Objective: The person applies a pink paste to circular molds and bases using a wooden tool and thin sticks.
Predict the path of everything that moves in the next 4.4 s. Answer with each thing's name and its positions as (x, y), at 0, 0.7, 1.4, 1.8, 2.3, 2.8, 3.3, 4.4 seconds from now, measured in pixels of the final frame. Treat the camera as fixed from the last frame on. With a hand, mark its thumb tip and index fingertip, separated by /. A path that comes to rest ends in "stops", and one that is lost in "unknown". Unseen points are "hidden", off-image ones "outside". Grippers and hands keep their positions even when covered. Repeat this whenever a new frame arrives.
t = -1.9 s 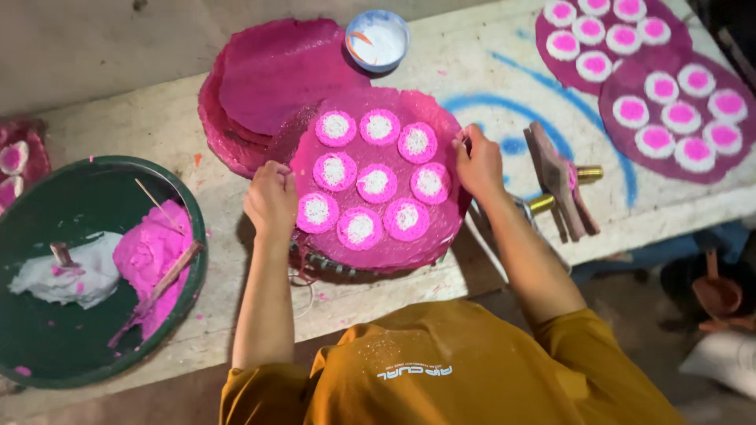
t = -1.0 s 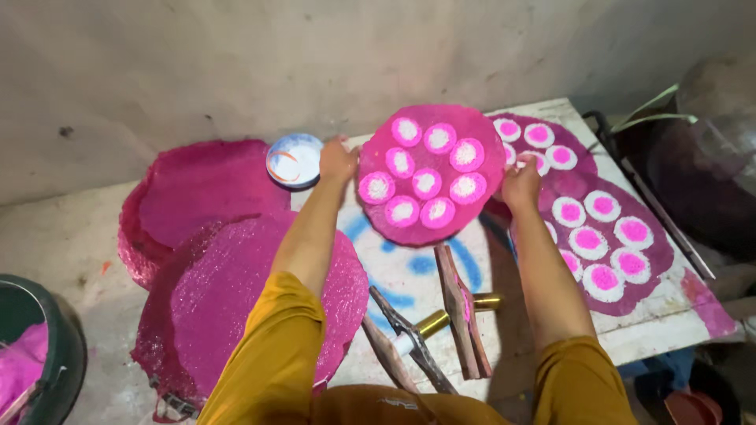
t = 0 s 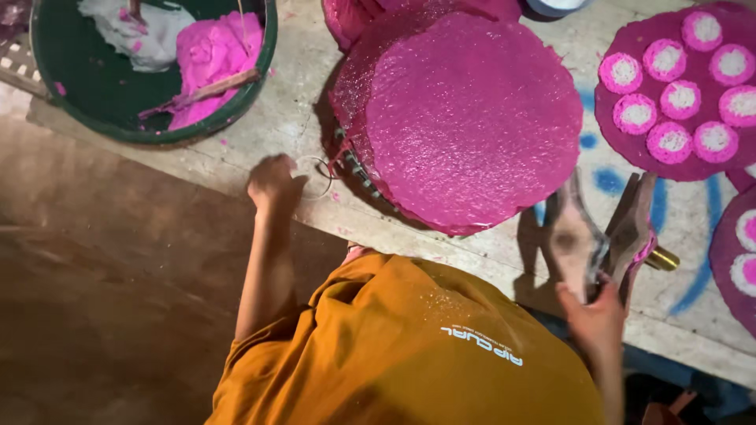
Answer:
white ring mold: (311, 177) (398, 149) (404, 176) stops
wooden dough press with white plunger and brass nozzle: (575, 240) (725, 238) (625, 205) (478, 179) (453, 160) (429, 142) (494, 151) (470, 115)
left hand: (304, 173)/(288, 163) (378, 141)/(369, 128) (389, 92)/(382, 64) (333, 41)/(375, 60) (325, 61)/(353, 81) (302, 35)/(336, 62) (374, 70)/(409, 81) (425, 28)/(432, 46)
right hand: (562, 286)/(591, 272) (627, 295)/(656, 267) (565, 254)/(566, 213) (525, 199)/(512, 239) (481, 173)/(502, 228) (446, 158)/(458, 174) (536, 172)/(548, 217) (504, 138)/(504, 167)

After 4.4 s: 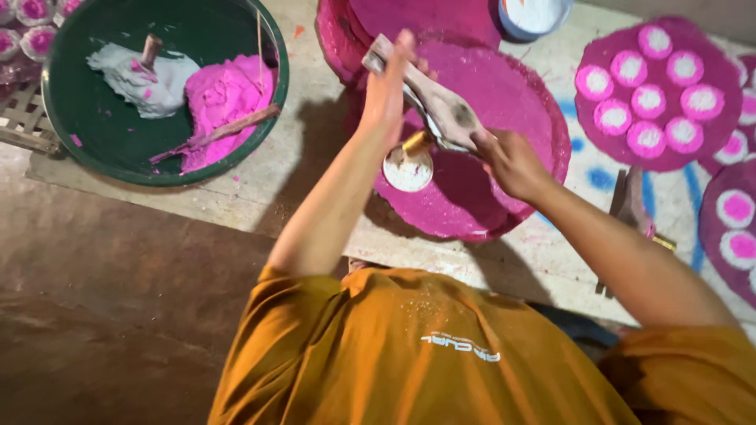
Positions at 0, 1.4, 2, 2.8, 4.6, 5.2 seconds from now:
wooden dough press with white plunger and brass nozzle: (443, 118) (324, 226) (442, 224) (440, 229) outside outside
thin wooden stick: (260, 50) (260, 50) (260, 50) (260, 50) (288, 189) (278, 135)
left hand: (399, 49)/(404, 64) (335, 279)/(363, 255) (430, 282)/(450, 238) (436, 284)/(455, 259) outside outside
right hand: (482, 131)/(484, 157) (565, 345)/(570, 321) (560, 228)/(583, 223) (515, 266)/(518, 278) (320, 189)/(329, 178) (284, 131)/(285, 127)

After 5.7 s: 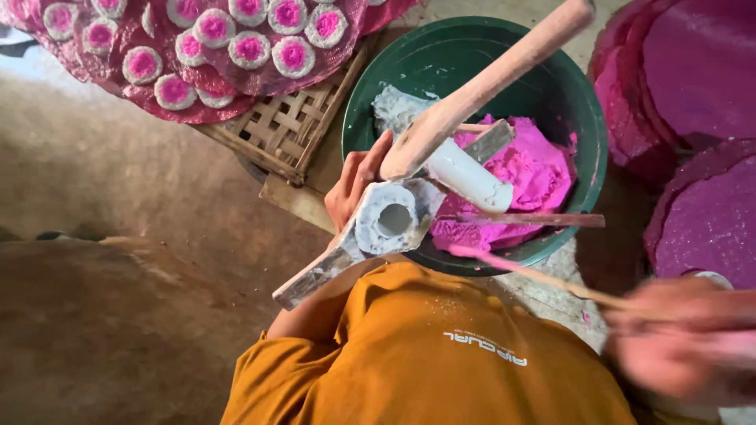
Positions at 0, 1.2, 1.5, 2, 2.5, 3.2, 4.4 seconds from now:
thin wooden stick: (573, 289) (449, 299) (440, 297) (450, 291) (453, 288) (453, 299) (443, 299)
right hand: (718, 236)/(742, 210) (425, 275)/(424, 274) (419, 283)/(417, 277) (434, 276)/(422, 269) (433, 273)/(426, 265) (432, 276)/(426, 266) (427, 282)/(423, 272)

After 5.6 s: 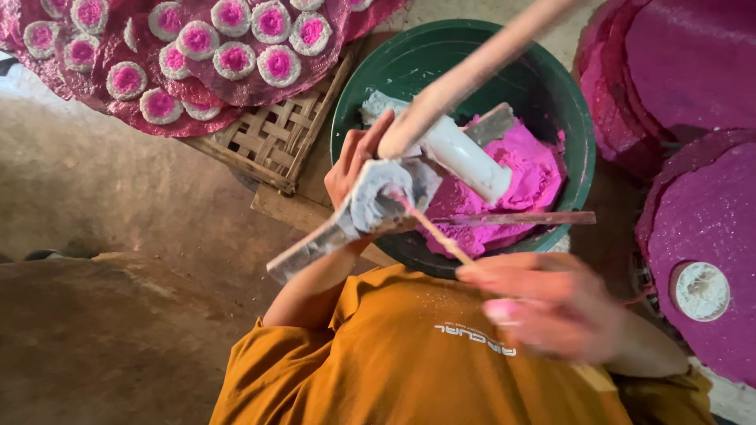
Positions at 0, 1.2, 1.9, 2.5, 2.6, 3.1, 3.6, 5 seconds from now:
wooden dough press with white plunger and brass nozzle: (390, 189) (354, 163) (341, 168) (346, 151) (345, 154) (355, 142) (435, 139) outside
thin wooden stick: (472, 264) (710, 172) (703, 138) (583, 148) (578, 153) (595, 149) hidden hidden
wooden spatula for white dough: (482, 128) (482, 128) (482, 128) (433, 140) (426, 146) (467, 167) outside outside
left hand: (410, 160)/(382, 118) (383, 172)/(352, 136) (375, 168)/(342, 136) (379, 163)/(366, 137) (378, 162)/(360, 132) (382, 152)/(368, 127) (448, 149)/(434, 112) outside
right hand: (487, 305)/(482, 275) outside (736, 139)/(753, 133) (448, 149)/(456, 147) (442, 151)/(447, 149) (506, 178)/(512, 172) outside outside

